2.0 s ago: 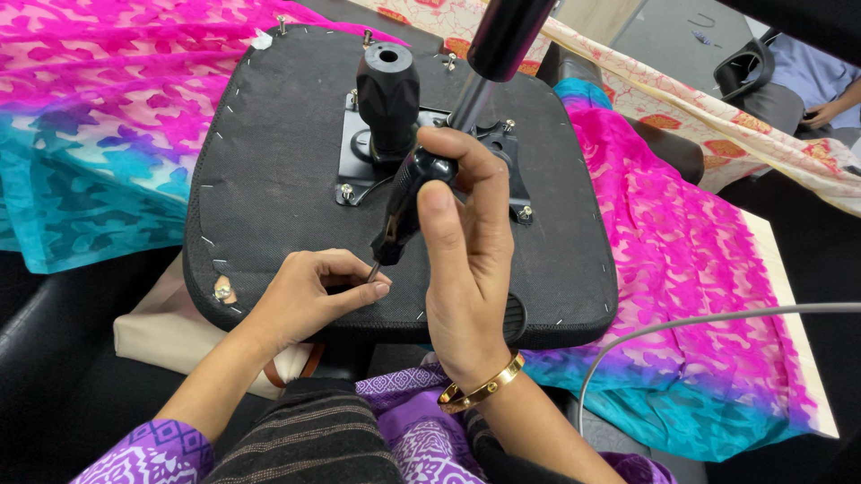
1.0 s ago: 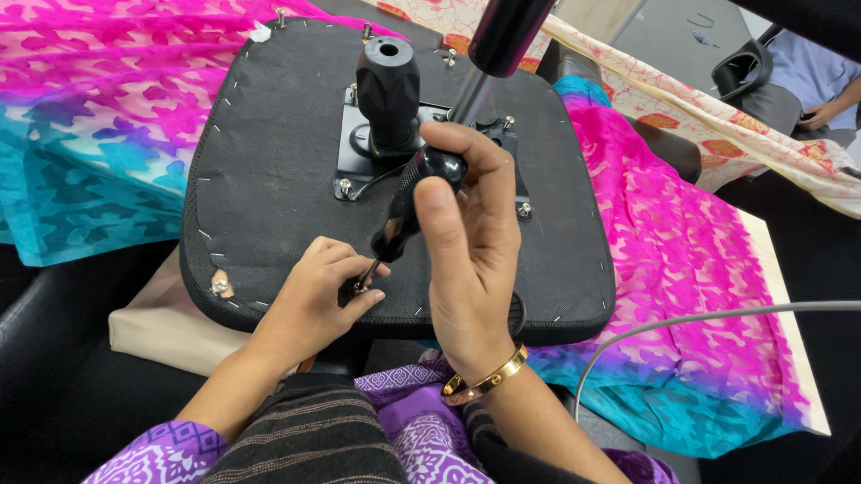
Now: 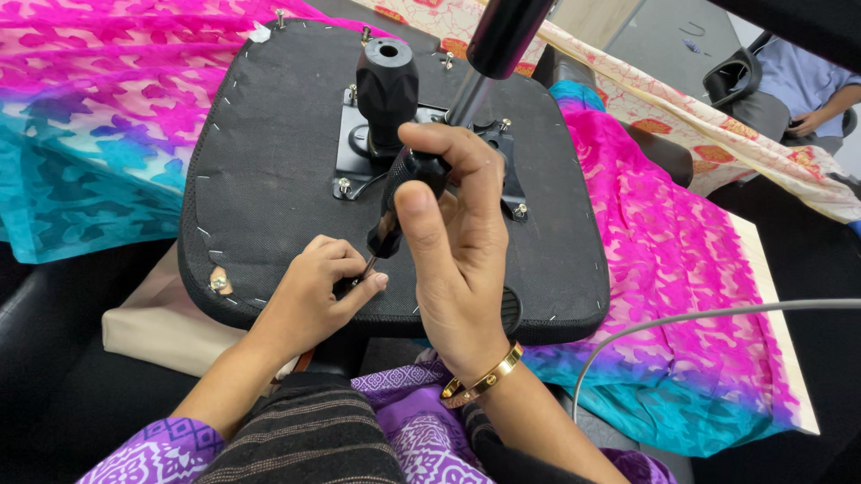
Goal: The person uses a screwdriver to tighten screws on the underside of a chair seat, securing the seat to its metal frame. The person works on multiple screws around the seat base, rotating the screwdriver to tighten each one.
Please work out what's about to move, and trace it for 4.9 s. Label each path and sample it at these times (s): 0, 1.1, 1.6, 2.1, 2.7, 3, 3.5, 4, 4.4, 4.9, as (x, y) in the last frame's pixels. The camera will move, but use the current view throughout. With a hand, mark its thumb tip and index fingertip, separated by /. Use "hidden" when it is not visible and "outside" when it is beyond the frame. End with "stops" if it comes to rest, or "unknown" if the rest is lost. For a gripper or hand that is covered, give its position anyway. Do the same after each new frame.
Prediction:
black-handled screwdriver: (391, 218) (368, 242) (375, 242) (380, 240) (395, 217) (378, 210) (392, 230) (408, 208) (448, 212) (463, 250)
left hand: (385, 282)/(359, 284) (384, 282)/(363, 283) (376, 286)/(378, 277) (377, 290)/(374, 284) (375, 297)/(376, 286) (383, 298)/(383, 283) (385, 290)/(374, 279) (381, 292)/(375, 280) (381, 285)/(372, 272) (378, 265)/(379, 238)
right hand: (416, 200)/(414, 152) (377, 203)/(388, 176) (379, 187)/(405, 182) (382, 180)/(392, 164) (385, 185)/(420, 151) (394, 178)/(385, 130) (411, 196)/(412, 161) (389, 219)/(424, 147) (430, 208)/(512, 139) (483, 249)/(533, 232)

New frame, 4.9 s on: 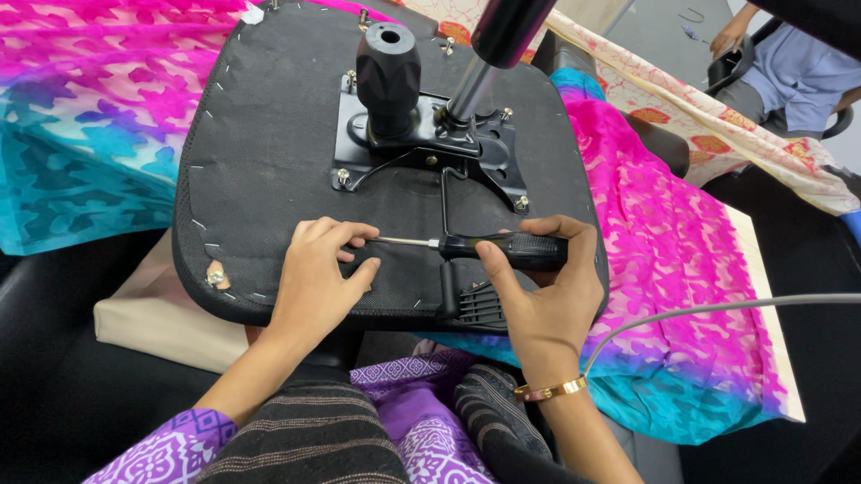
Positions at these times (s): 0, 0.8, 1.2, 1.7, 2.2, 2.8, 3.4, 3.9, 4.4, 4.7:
left hand: (375, 262)/(375, 233) (375, 285)/(359, 279) (373, 260)/(344, 273) (361, 284)/(365, 275) (368, 265)/(341, 275) (374, 278)/(351, 276) (370, 262)/(345, 273) (374, 268)/(344, 275) (370, 265)/(349, 270) (375, 260)/(349, 263)
right hand: (486, 246)/(537, 230) (492, 243)/(532, 234) (491, 247)/(519, 242) stops

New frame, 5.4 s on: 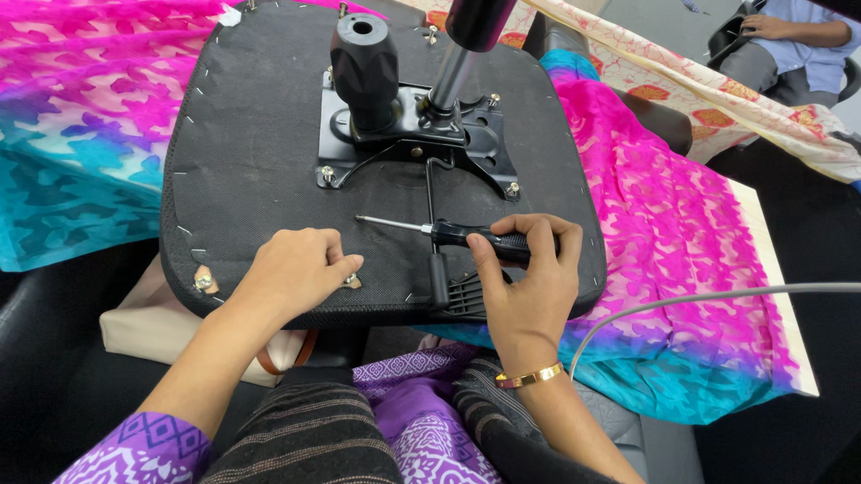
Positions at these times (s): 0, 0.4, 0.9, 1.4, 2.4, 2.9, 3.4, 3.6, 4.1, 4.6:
left hand: (361, 261)/(332, 271) (363, 276)/(342, 260) (359, 264)/(333, 270) (360, 267)/(337, 271) (364, 271)/(358, 270) (349, 283)/(373, 270) (360, 283)/(360, 278) (373, 286)/(360, 251) (367, 279)/(356, 254) (369, 285)/(357, 259)

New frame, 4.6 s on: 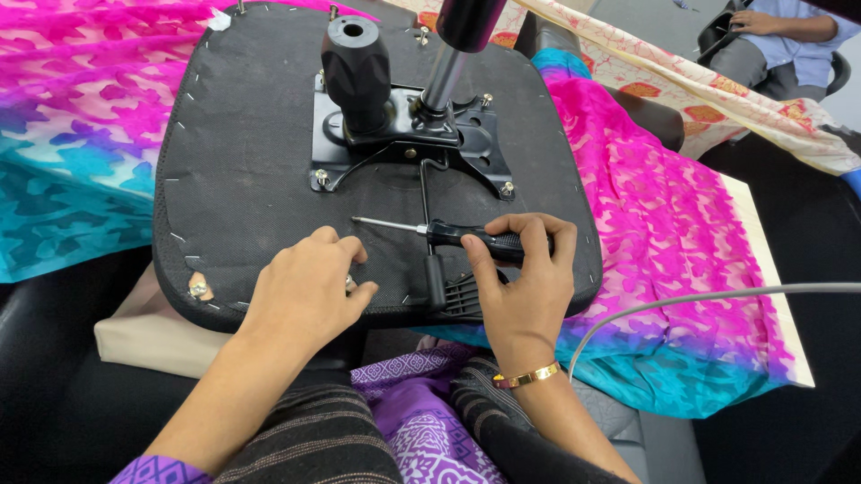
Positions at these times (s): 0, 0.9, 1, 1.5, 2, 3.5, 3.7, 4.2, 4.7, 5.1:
black-handled screwdriver: (447, 233) (447, 233) (448, 233) (449, 232) (450, 230) (441, 234) (448, 214) (474, 209) (348, 196) (220, 215)
small silver screw: (348, 282) (348, 282) (346, 275) (347, 279) (348, 277) (337, 279) (344, 274) (334, 282) (328, 297) (328, 297)
left hand: (364, 287)/(352, 261) (354, 285)/(357, 262) (358, 275)/(351, 265) (348, 278)/(361, 276) (351, 280)/(362, 273) (346, 284)/(362, 265) (353, 280)/(368, 259) (355, 285)/(355, 271) (217, 272)/(202, 251) (215, 288)/(214, 275)
right hand: (466, 239)/(496, 232) (468, 238)/(497, 232) (467, 237)/(496, 231) (468, 236)/(496, 229) (466, 237)/(495, 230) (468, 242)/(495, 233) (469, 235)/(495, 222) (512, 214)/(526, 211) (378, 179)/(403, 132) (208, 228)/(225, 148)

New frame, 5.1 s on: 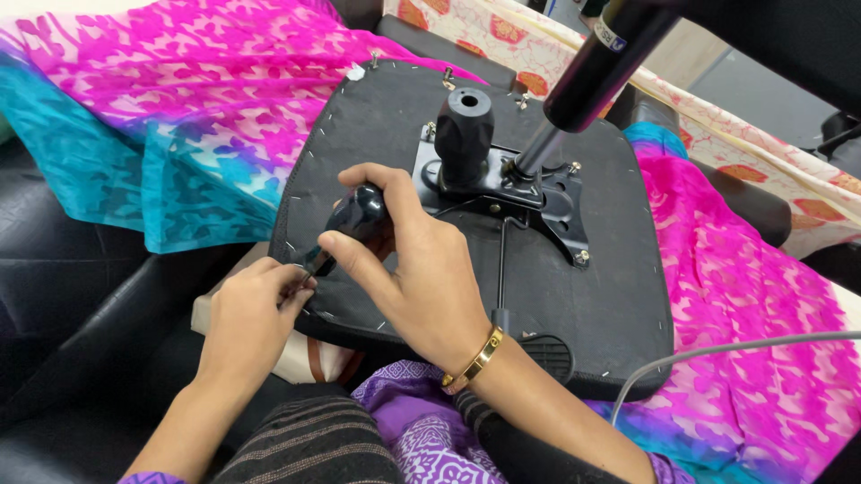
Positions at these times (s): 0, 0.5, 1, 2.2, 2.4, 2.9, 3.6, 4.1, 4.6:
black-handled screwdriver: (339, 234) (270, 197) (239, 187) (273, 218) (265, 223) (273, 233) (277, 234) (277, 237) (288, 232)
left hand: (306, 293)/(306, 281) (308, 289)/(305, 280) (296, 282)/(301, 290) (320, 283)/(313, 279) (320, 282)/(311, 280) (323, 284)/(309, 285) (329, 286)/(314, 286) (325, 297)/(321, 289) (316, 301)/(319, 285)
right hand: (329, 243)/(353, 180) (235, 213)/(249, 146) (201, 201)/(214, 140) (224, 186)/(243, 118) (223, 214)/(236, 136) (239, 201)/(256, 134) (241, 202)/(255, 131) (252, 194)/(255, 160) (275, 192)/(275, 150)

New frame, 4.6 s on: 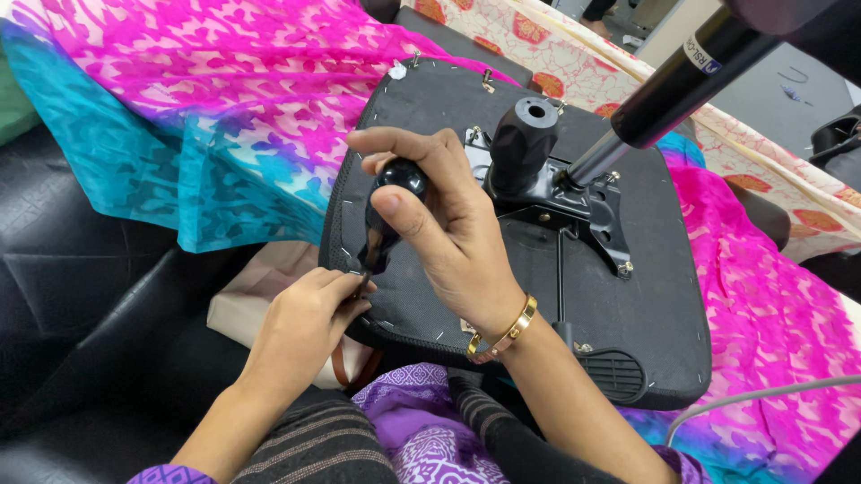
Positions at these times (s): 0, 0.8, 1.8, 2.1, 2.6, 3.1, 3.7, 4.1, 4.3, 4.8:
black-handled screwdriver: (381, 239) (366, 248) (364, 251) (361, 246) (360, 243) (371, 242) (376, 245) (380, 246) (369, 264) (370, 250)
right hand: (379, 199)/(367, 153) (366, 222)/(351, 195) (364, 209)/(349, 189) (380, 202)/(348, 190) (388, 202)/(352, 185) (404, 193)/(375, 181) (389, 209)/(374, 172) (392, 205)/(375, 173) (355, 226)/(349, 197) (379, 216)/(361, 183)

